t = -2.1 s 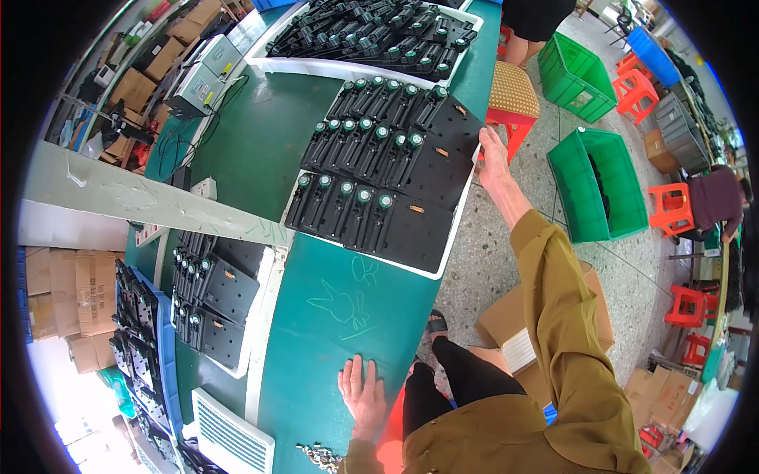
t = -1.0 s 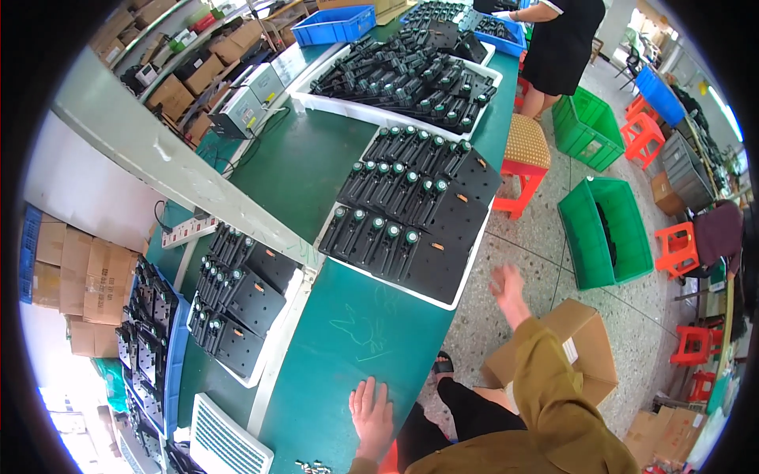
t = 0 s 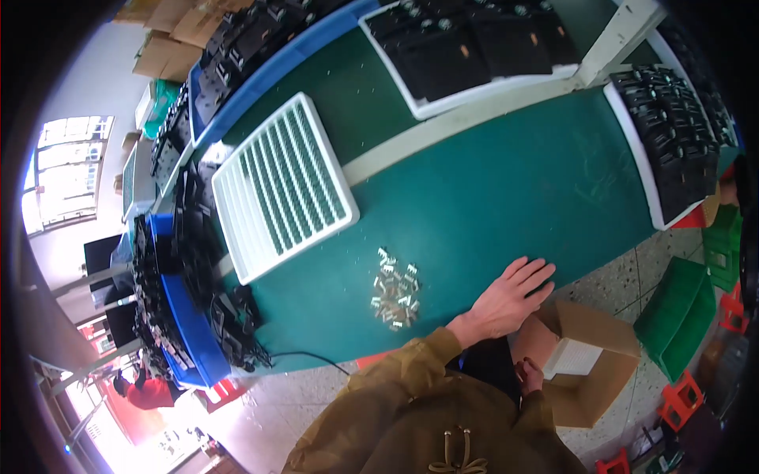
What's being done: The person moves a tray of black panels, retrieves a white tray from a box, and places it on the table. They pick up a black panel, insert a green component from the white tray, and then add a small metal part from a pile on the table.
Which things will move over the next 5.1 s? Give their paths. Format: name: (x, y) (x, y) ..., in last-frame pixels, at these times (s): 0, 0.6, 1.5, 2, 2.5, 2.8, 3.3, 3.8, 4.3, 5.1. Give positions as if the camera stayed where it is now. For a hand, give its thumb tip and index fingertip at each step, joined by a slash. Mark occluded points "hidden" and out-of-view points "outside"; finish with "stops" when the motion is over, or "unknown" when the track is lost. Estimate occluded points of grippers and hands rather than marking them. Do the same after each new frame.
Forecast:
white ribbed foam tray: (579, 357) (579, 357) (579, 357) (579, 357) (579, 357) (579, 357) (579, 357) (581, 353) (575, 359) (578, 374)
left hand: (535, 307)/(549, 287) (547, 309)/(557, 291) (432, 359)/(445, 356) (419, 344)/(439, 340) (415, 348)/(431, 326) (438, 332)/(450, 305) (465, 312)/(471, 279) (486, 296)/(494, 267) (478, 292)/(487, 261) (444, 323)/(454, 291)
right hand: (524, 362)/(524, 358) (510, 374)/(506, 370) (490, 351)/(495, 345) (453, 391)/(456, 387) (480, 404)/(485, 400) (529, 388)/(534, 386) (536, 367)/(544, 370) (547, 355)/(551, 357) (540, 358)/(545, 358) (553, 387)/(561, 388)

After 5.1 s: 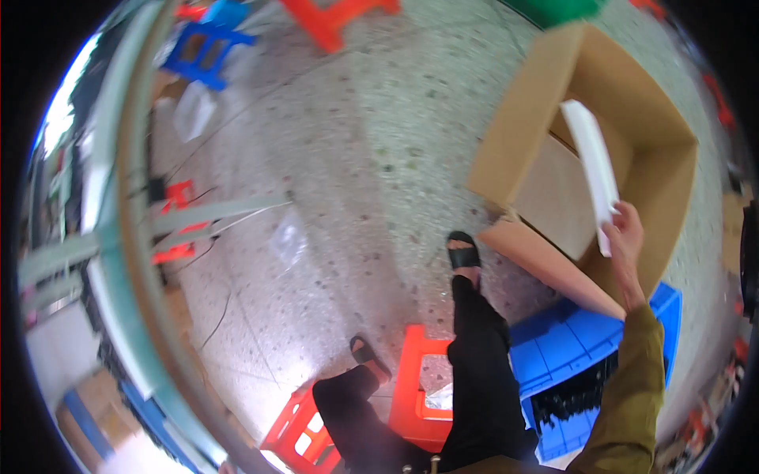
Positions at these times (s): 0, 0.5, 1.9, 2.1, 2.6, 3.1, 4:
white ribbed foam tray: (593, 172) (182, 445) (163, 449) (168, 461) (166, 452) (165, 444) (180, 473)
left hand: outside/(226, 462) (295, 468)/(243, 458) outside outside outside outside outside
right hand: (608, 223)/(614, 205) (491, 452)/(488, 450) (248, 466)/(221, 465) outside (251, 471)/(235, 470) (243, 463)/(227, 464) outside

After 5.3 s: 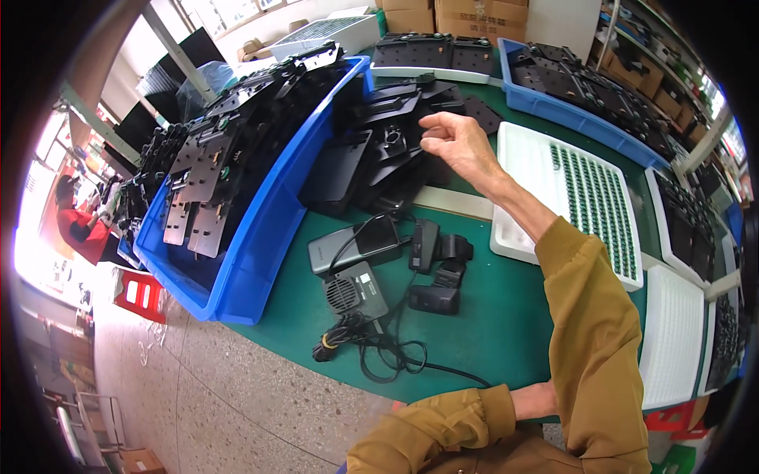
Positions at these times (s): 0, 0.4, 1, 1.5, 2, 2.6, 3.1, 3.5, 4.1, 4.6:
black plastic panel: (385, 175) (364, 186) (382, 153) (542, 259) (541, 320) (537, 330) (537, 330) (537, 329) (531, 336) (533, 341)
round green component: hidden hidden hidden hidden hidden hidden (550, 162) (561, 179) (582, 216) (614, 323)
left hand: (584, 397)/(601, 366) (577, 395)/(595, 359) (606, 388)/(624, 355) (587, 395)/(608, 379) (543, 401)/(564, 374) (531, 316)/(534, 294) (518, 308)/(526, 291) (516, 306)/(530, 286) (516, 308)/(532, 292) (521, 312)/(537, 297)
right hand: (423, 148)/(421, 129) (356, 194)/(335, 183) (415, 136)/(410, 127) (588, 224)/(577, 219) (585, 332)/(578, 322) (531, 384)/(514, 394) (567, 161)/(557, 155) (551, 156)/(546, 155) (589, 210)/(579, 203) (616, 327)/(613, 311)

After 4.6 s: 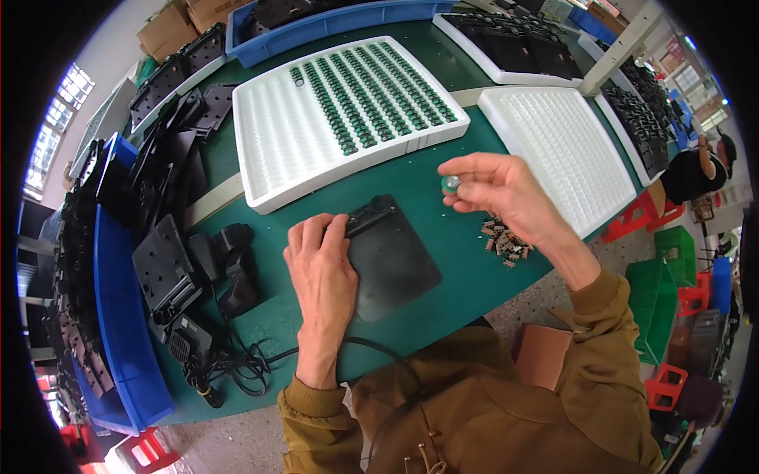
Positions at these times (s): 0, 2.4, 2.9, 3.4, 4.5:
round green component: (451, 184) (378, 208) stops
right hand: (460, 185)/(444, 171) (390, 210)/(382, 198) (494, 149)/(485, 140) (487, 164)/(481, 157) (428, 224)/(414, 210)

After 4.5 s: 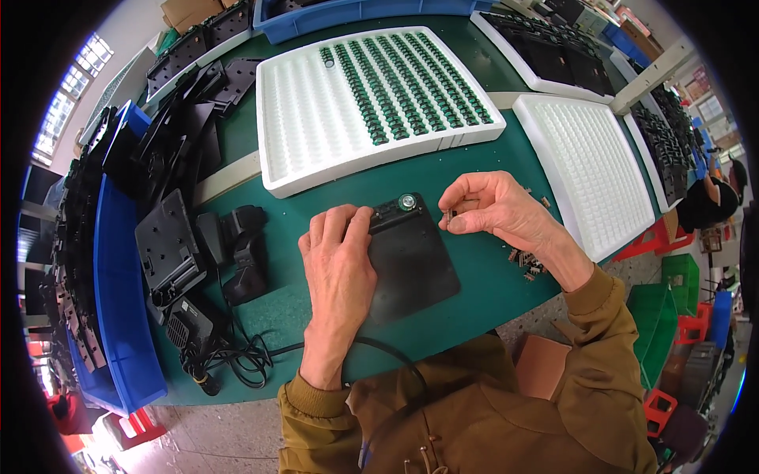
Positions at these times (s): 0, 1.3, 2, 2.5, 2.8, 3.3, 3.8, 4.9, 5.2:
black plastic panel: (407, 258) (407, 259) (405, 258) (407, 259) (406, 260) (406, 259) (406, 258) (413, 255) (519, 185)
round green component: (407, 203) (407, 203) (407, 203) (407, 203) (407, 203) (407, 203) (407, 203) (404, 192) (513, 115)
small metal part: (448, 217) (430, 241) (432, 241) (426, 235) (427, 239) (432, 240) (433, 238) (433, 235) (537, 166)
right hand: (455, 227)/(442, 211) (441, 237)/(434, 234) (441, 246)/(437, 238) (434, 243)/(435, 233) (438, 252)/(436, 240) (440, 250)/(441, 244) (441, 250)/(446, 245) (455, 258)/(447, 225) (561, 198)/(543, 163)

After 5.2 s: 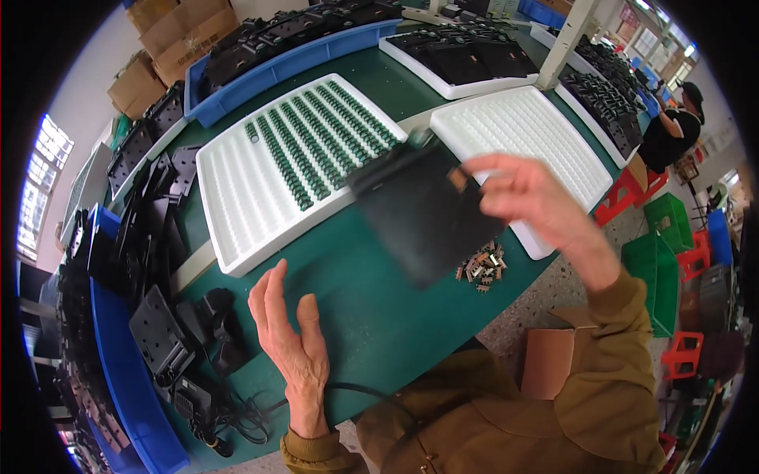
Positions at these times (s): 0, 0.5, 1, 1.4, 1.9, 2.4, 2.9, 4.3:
black plastic panel: (427, 211) (480, 121) stops
black plastic panel: (160, 334) (160, 334) (160, 334) (160, 334) (160, 334) (170, 328) (205, 233) (347, 294)
round green component: (420, 139) (475, 88) (470, 90) hidden hidden hidden hidden hidden
small metal part: (457, 180) (496, 112) (492, 112) hidden hidden hidden hidden hidden
left hand: (308, 294)/(282, 266) (313, 288)/(293, 263) (315, 289)/(296, 263) (335, 289)/(315, 256) (355, 292)/(335, 266) (361, 280)/(347, 251) (335, 286)/(310, 259) (318, 291)/(312, 262)
right hand: (488, 204)/(464, 173) (513, 127)/(498, 111) (513, 125)/(501, 114) (525, 114)/(521, 105) (229, 268)/(220, 251) (164, 295)/(162, 265) (309, 209)/(296, 190) (265, 128)/(257, 125)

